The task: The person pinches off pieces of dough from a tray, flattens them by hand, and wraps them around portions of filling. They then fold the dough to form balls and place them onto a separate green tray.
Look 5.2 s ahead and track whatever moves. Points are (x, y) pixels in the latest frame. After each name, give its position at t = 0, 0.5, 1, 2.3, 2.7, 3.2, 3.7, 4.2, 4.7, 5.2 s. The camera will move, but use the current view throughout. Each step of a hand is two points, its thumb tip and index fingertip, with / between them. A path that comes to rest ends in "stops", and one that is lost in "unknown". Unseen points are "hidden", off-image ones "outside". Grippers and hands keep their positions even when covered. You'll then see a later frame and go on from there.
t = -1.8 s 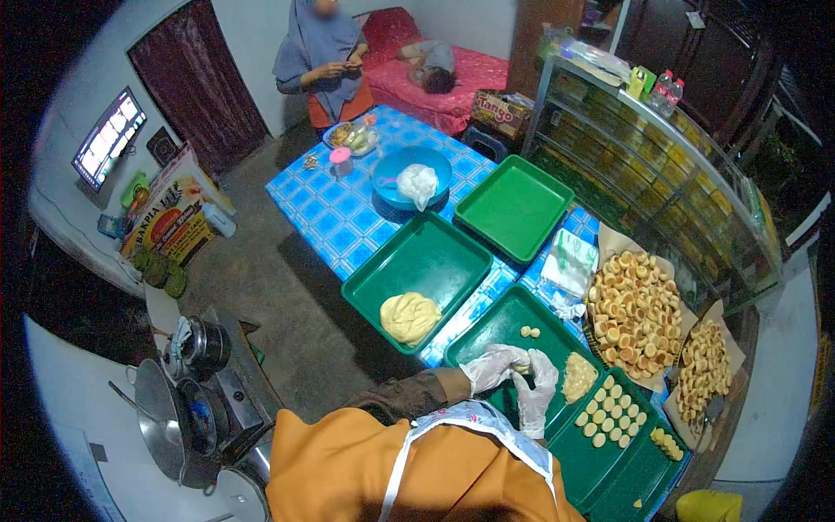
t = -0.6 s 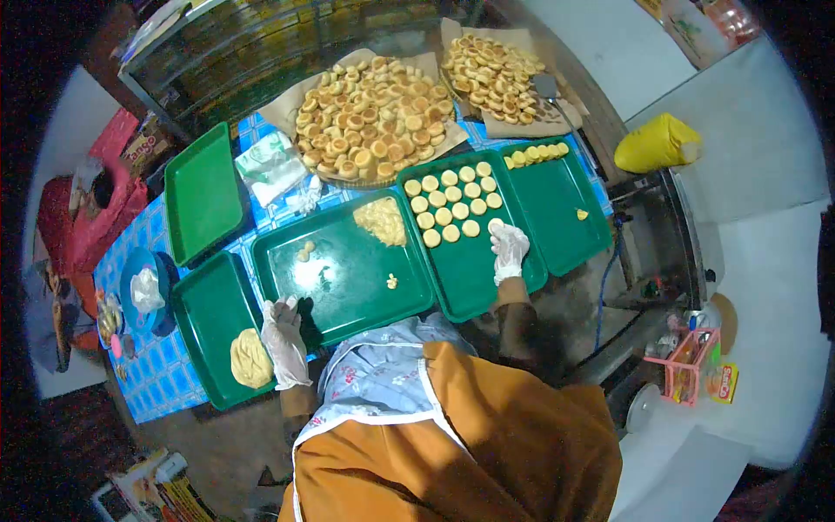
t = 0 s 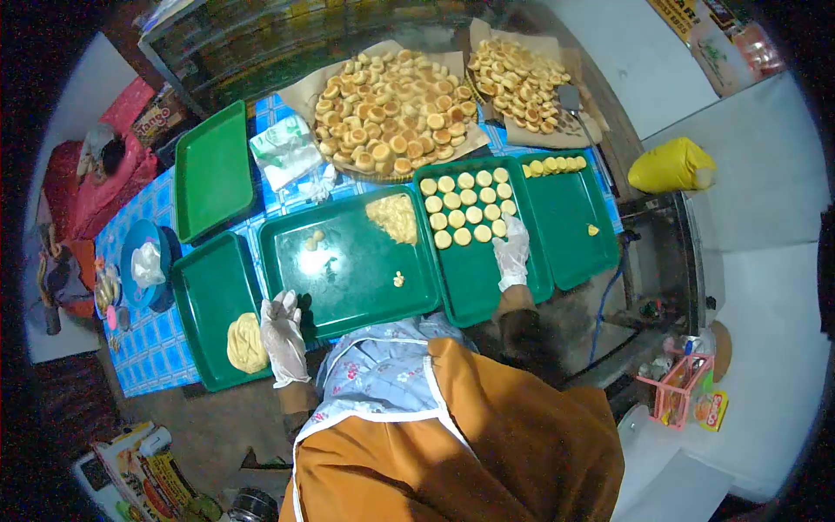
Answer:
pale dough wrapper piece: hidden hidden hidden hidden (236, 345) (270, 304) (321, 273) (316, 272) (311, 272) hidden
small dough lump: (318, 235) (318, 235) (318, 235) (336, 222) (349, 219) stops
small dough lump: (311, 244) (311, 244) (311, 244) (311, 244) (302, 238) (289, 259) hidden hidden hidden hidden
left hand: (262, 301)/(281, 291) (262, 302)/(280, 293) (263, 302)/(281, 292) (225, 369)/(232, 353) (228, 350)/(239, 337) (276, 312)/(276, 299) (333, 290)/(315, 264) (334, 294)/(317, 266) (322, 303)/(311, 294) (319, 306)/(310, 291)
right hand: (495, 239)/(506, 214) (492, 242)/(510, 208) (496, 238)/(514, 207) (333, 231)/(332, 223) (303, 251)/(296, 235) (293, 269)/(280, 258) (333, 270)/(314, 263) (306, 241)/(267, 221) (300, 237)/(272, 223) (292, 252)/(260, 236)

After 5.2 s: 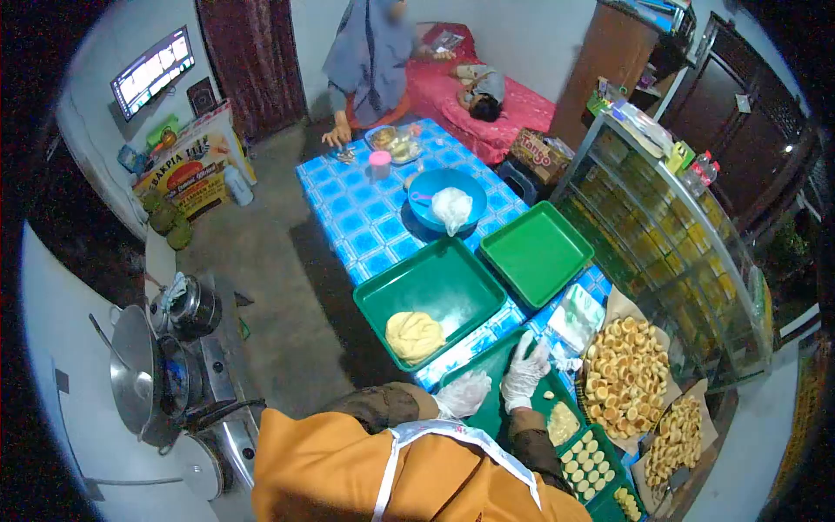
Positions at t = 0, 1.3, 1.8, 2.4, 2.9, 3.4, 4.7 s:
left hand: (478, 399)/(486, 386) (494, 396)/(515, 371) (494, 396)/(508, 371) (484, 397)/(498, 375) (476, 394)/(486, 378) (487, 408)/(504, 377) (508, 398)/(525, 371)
right hand: (517, 363)/(526, 334) (518, 400)/(521, 374) (523, 399)/(526, 370) (520, 387)/(519, 365) (507, 389)/(508, 361) (501, 417)/(504, 388) (562, 509)/(575, 502)

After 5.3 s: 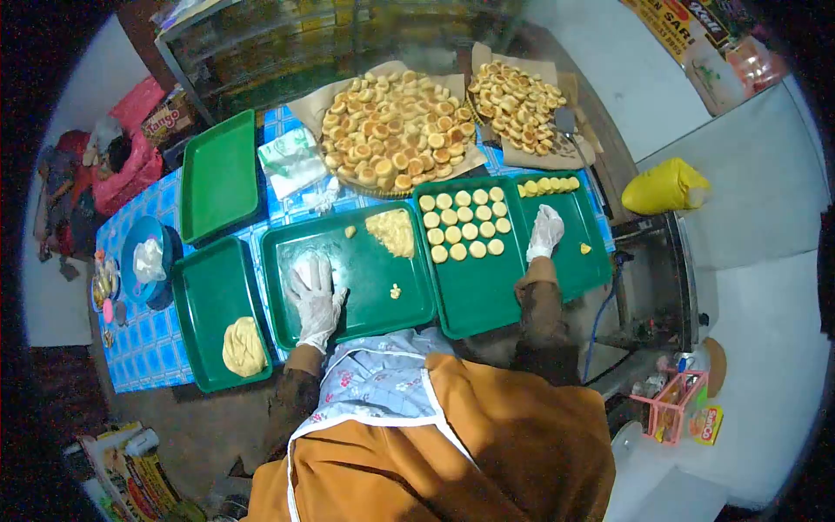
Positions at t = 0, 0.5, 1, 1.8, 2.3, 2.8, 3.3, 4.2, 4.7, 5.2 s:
pale dough wrapper piece: (311, 265) (311, 272) (311, 275) (308, 279) (305, 274) (301, 278) (298, 279) (317, 274) (315, 273) (312, 279)
yellow filling portion: (522, 191) (522, 191) (525, 187) (527, 189) (523, 183) (357, 258) (327, 286) (316, 290) (324, 273) (291, 283)
left hand: (343, 288)/(323, 260) (341, 295)/(312, 270) (329, 297)/(303, 278) (344, 282)/(311, 263) (344, 280)/(312, 257) (335, 277)/(305, 259) (333, 287)/(302, 264) (309, 285)/(310, 290) (309, 276)/(303, 283) (302, 287)/(293, 288)
right hand: (540, 211)/(538, 206) (523, 199)/(527, 200) (526, 181)/(523, 184) (522, 199)/(522, 189) (522, 190)/(520, 182) (396, 230)/(390, 231) (371, 252)/(369, 249) (352, 263)/(348, 263) (353, 268)/(350, 262) (310, 273)/(309, 267)

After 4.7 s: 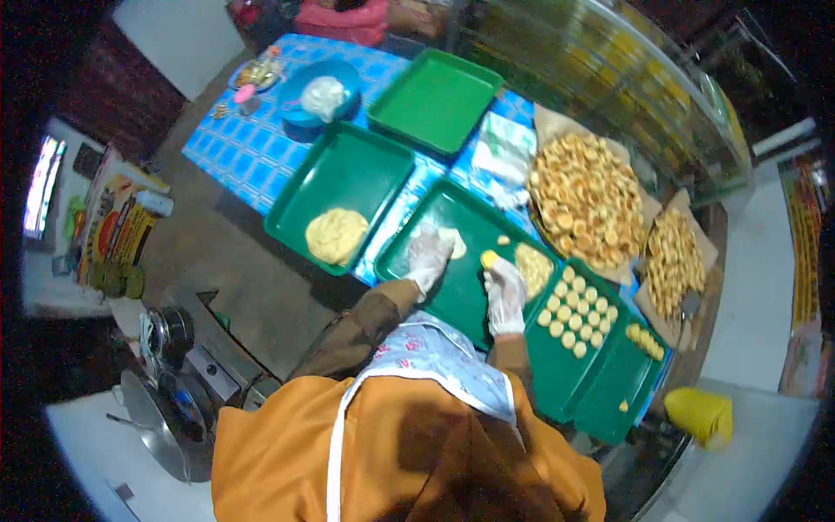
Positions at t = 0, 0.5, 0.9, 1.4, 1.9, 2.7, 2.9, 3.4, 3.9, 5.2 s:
pale dough wrapper piece: (453, 243) (446, 244) (444, 241) (446, 240) (459, 254) (443, 253) (439, 256) (440, 237) (436, 249) (432, 268)
yellow filling portion: (489, 260) (448, 238) (445, 237) (445, 236) hidden hidden hidden hidden hidden hidden
left hand: (447, 241)/(435, 239) (432, 241)/(423, 236) (433, 243)/(431, 243) (436, 242)/(429, 252) (454, 233)/(456, 243) (440, 251)/(444, 250) (437, 245)/(439, 246) (439, 238)/(441, 242) (433, 237)/(444, 235) (440, 273)/(447, 242)
right hand: (489, 270)/(490, 264) (452, 240)/(454, 234) (446, 243)/(451, 234) (446, 239)/(452, 242) (458, 241)/(453, 244) (455, 242)/(444, 243) (451, 242)/(441, 242) (439, 251)/(442, 232) (450, 244)/(448, 229) (449, 260)/(441, 255)

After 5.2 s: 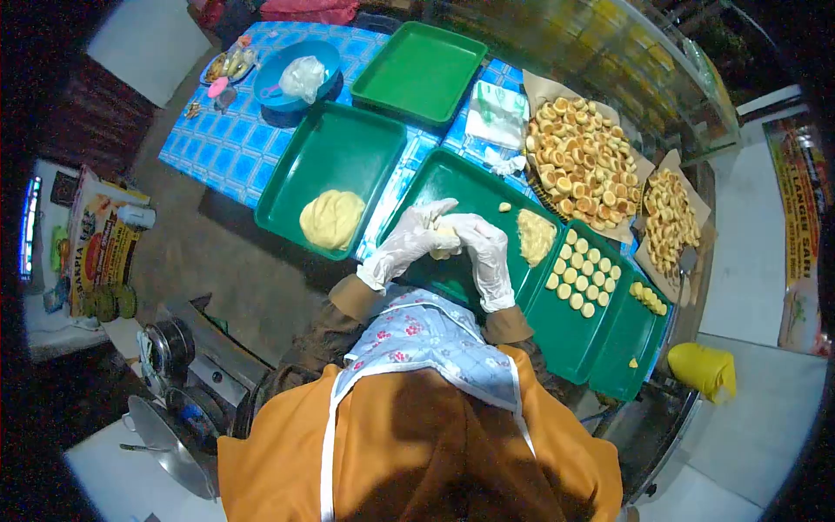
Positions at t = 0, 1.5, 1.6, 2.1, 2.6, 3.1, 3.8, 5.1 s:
pale dough wrapper piece: (444, 241) (456, 231) (458, 227) (458, 236) (451, 242) (452, 239) (452, 236) (472, 246)
left hand: (452, 246)/(453, 213) (459, 227)/(471, 216) (455, 222)/(467, 214) (452, 239)/(461, 225) (450, 238)/(456, 226) (452, 235)/(465, 231) (453, 233)/(454, 222) (475, 243)/(485, 233)
right hand: (461, 231)/(452, 226) (476, 216)/(456, 211) (471, 214)/(451, 206) (471, 236)/(467, 219) (464, 250)/(466, 238) (461, 245)/(465, 232) (464, 235)/(462, 237) (485, 252)/(486, 236)

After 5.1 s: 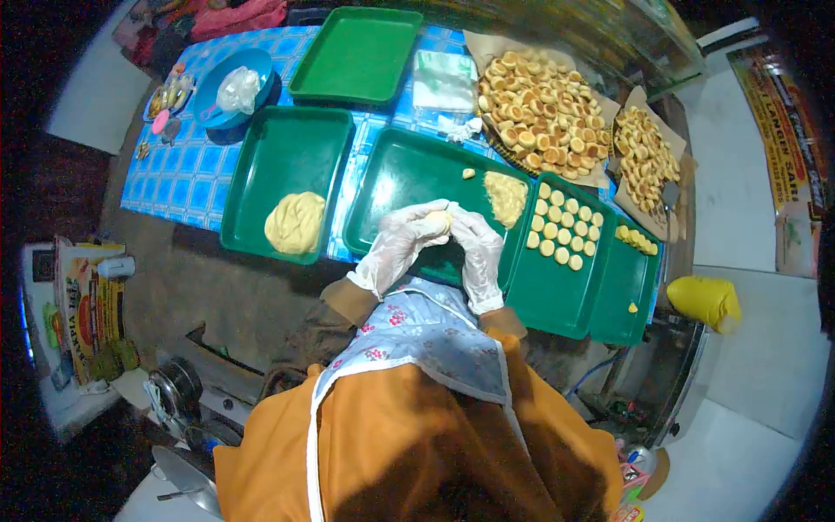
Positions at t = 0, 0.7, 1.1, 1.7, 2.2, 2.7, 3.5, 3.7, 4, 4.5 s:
pale dough wrapper piece: (437, 222) (441, 215) (444, 210) (441, 207) (437, 204) (439, 201) (444, 200) (445, 203) (440, 210) (420, 212)
left hand: (438, 220)/(449, 205) (407, 190)/(431, 182) (428, 201)/(442, 183) (424, 191)/(443, 179) (432, 195)/(445, 181) (429, 189)/(440, 172) (445, 206)/(452, 197) (443, 207)/(448, 194) (436, 202)/(441, 193) (413, 202)/(417, 192)
right hand: (451, 225)/(450, 209) (438, 234)/(439, 194) (499, 199)/(491, 155) (479, 224)/(472, 182) (441, 227)/(473, 185) (434, 229)/(474, 184) (465, 209)/(476, 188) (464, 206)/(474, 183) (464, 202)/(463, 187) (485, 243)/(485, 237)

